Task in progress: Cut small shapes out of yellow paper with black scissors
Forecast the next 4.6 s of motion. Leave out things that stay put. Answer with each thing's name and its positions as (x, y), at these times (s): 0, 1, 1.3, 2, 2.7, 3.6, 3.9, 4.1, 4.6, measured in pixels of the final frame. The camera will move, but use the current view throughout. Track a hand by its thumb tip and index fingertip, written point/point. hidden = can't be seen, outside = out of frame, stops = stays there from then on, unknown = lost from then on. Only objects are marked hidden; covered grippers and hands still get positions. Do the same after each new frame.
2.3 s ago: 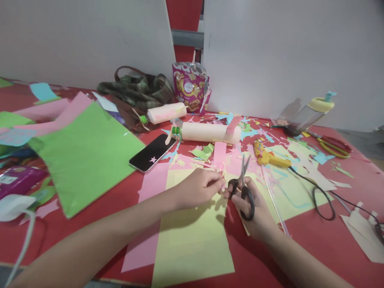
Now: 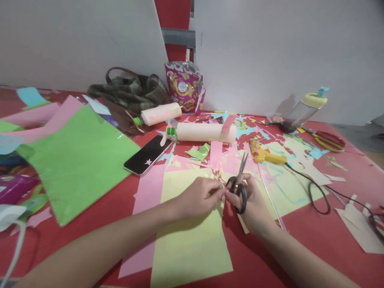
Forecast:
black scissors: (238, 182) (239, 182) (238, 181) (228, 187) (231, 187) stops
small paper star cutout: (225, 189) (226, 189) (226, 189) (216, 157) (226, 167) (226, 169) stops
left hand: (224, 190)/(218, 204) (226, 193)/(222, 204) (225, 192)/(220, 206) (216, 158)/(211, 169) (224, 166)/(215, 177) (225, 169)/(217, 182) stops
right hand: (227, 193)/(239, 185) (227, 194)/(240, 186) (226, 194)/(239, 186) (220, 203)/(232, 193) (238, 201)/(231, 193) stops

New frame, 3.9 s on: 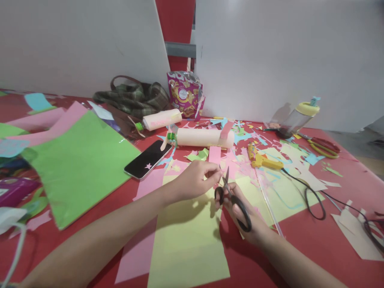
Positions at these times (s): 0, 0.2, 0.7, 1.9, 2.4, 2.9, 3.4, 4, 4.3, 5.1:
left hand: (222, 173)/(215, 186) (221, 174)/(214, 186) (220, 174)/(215, 186) (223, 173)/(219, 185) (224, 173)/(218, 185) (225, 175)/(220, 188) (226, 174)/(222, 190) (224, 174)/(220, 188) (222, 174)/(213, 187) (217, 177)/(207, 186)

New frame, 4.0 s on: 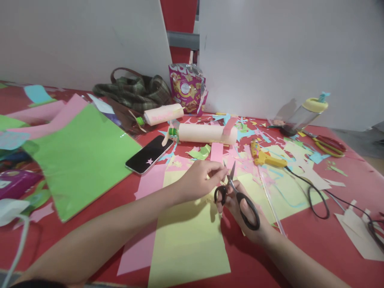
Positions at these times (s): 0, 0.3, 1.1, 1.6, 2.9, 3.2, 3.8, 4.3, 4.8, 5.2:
black scissors: (233, 188) (231, 190) (228, 194) (228, 193) (227, 192) (228, 192) (227, 194) (226, 194) (226, 194) (229, 190)
left hand: (227, 171)/(222, 184) (225, 171)/(215, 184) (220, 173)/(210, 183) (224, 172)/(210, 181) (225, 175)/(220, 190) (226, 176)/(220, 192) (224, 178)/(219, 193) (224, 179)/(218, 194) stops
right hand: (243, 199)/(230, 197) (240, 201)/(231, 200) (235, 201)/(228, 202) (235, 203)/(230, 200) (231, 200)/(229, 201) (232, 199)/(228, 202) (229, 201)/(226, 203) (226, 201)/(227, 203) (224, 201)/(226, 203) (230, 194)/(231, 198)

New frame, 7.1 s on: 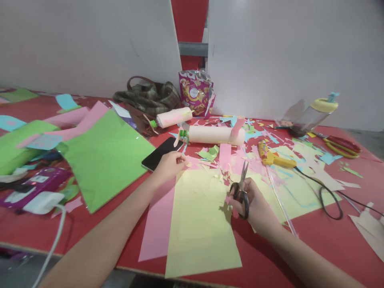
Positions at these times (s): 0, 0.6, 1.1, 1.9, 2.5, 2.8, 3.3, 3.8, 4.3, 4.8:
small yellow paper piece: hidden hidden hidden (216, 185) (217, 185) (218, 186) (221, 190) (222, 191) (223, 192) (225, 194)
left hand: (189, 163)/(187, 165) (189, 166)/(189, 168) (218, 201)/(215, 188) (216, 199)/(211, 191) (217, 189)/(210, 196) (219, 189)/(215, 196) (225, 197)/(212, 200) (221, 199)/(212, 204) (225, 200)/(217, 207) (226, 207)/(224, 209)

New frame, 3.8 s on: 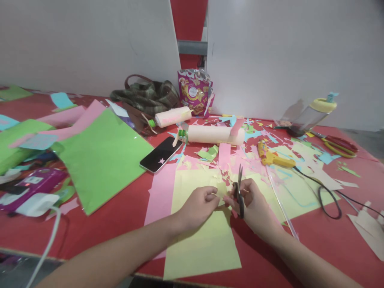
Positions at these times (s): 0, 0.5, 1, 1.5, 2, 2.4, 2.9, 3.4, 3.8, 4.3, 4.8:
black scissors: (239, 190) (237, 193) (235, 193) (234, 192) (237, 191) (239, 188) (240, 185) (230, 194) (226, 198) stops
small yellow paper piece: (221, 191) (223, 193) (225, 194) (223, 194) (223, 195) (226, 193) (225, 195) (210, 171) (212, 178) stops
left hand: (221, 199)/(212, 205) (225, 200)/(217, 208) (226, 208)/(224, 210) (228, 202)/(225, 202) (227, 203)/(225, 193) (225, 208)/(225, 196) (232, 196)/(226, 207) (212, 176)/(209, 186) (215, 183)/(207, 192) stops
right hand: (228, 200)/(240, 193) (228, 201)/(239, 194) (230, 201)/(239, 195) (229, 201)/(239, 194) (229, 202)/(241, 190) (230, 201)/(242, 189) (229, 197)/(243, 187) (234, 204)/(233, 201) (234, 212)/(230, 205) (229, 209)/(230, 205) (230, 212)/(231, 207)

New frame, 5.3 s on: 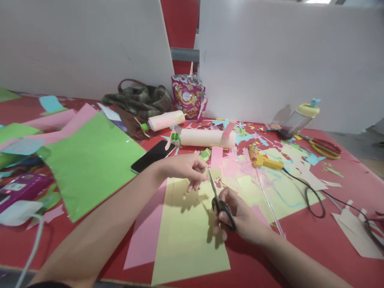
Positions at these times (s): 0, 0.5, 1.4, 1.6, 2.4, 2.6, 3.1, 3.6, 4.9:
black scissors: (218, 201) (219, 200) (215, 204) (215, 206) (229, 185) (234, 182) (236, 183) (240, 181) (230, 184)
small yellow paper piece: (208, 174) (211, 172) (203, 179) (200, 181) (212, 178) (217, 180) (225, 190) (220, 194) (216, 157)
left hand: (209, 182)/(196, 182) (210, 182)/(204, 184) (202, 190)/(192, 190) (199, 193)/(188, 187) (211, 186)/(202, 187) (218, 187)/(208, 190) (228, 196)/(218, 203) (219, 199)/(213, 200) (216, 155)/(211, 167)
right hand: (221, 213)/(225, 207) (225, 213)/(224, 204) (221, 218)/(223, 210) (220, 220)/(223, 211) (235, 190)/(230, 193) (231, 190)/(233, 188) (223, 192)/(236, 186) (226, 190)/(238, 184) (232, 195)/(232, 189)

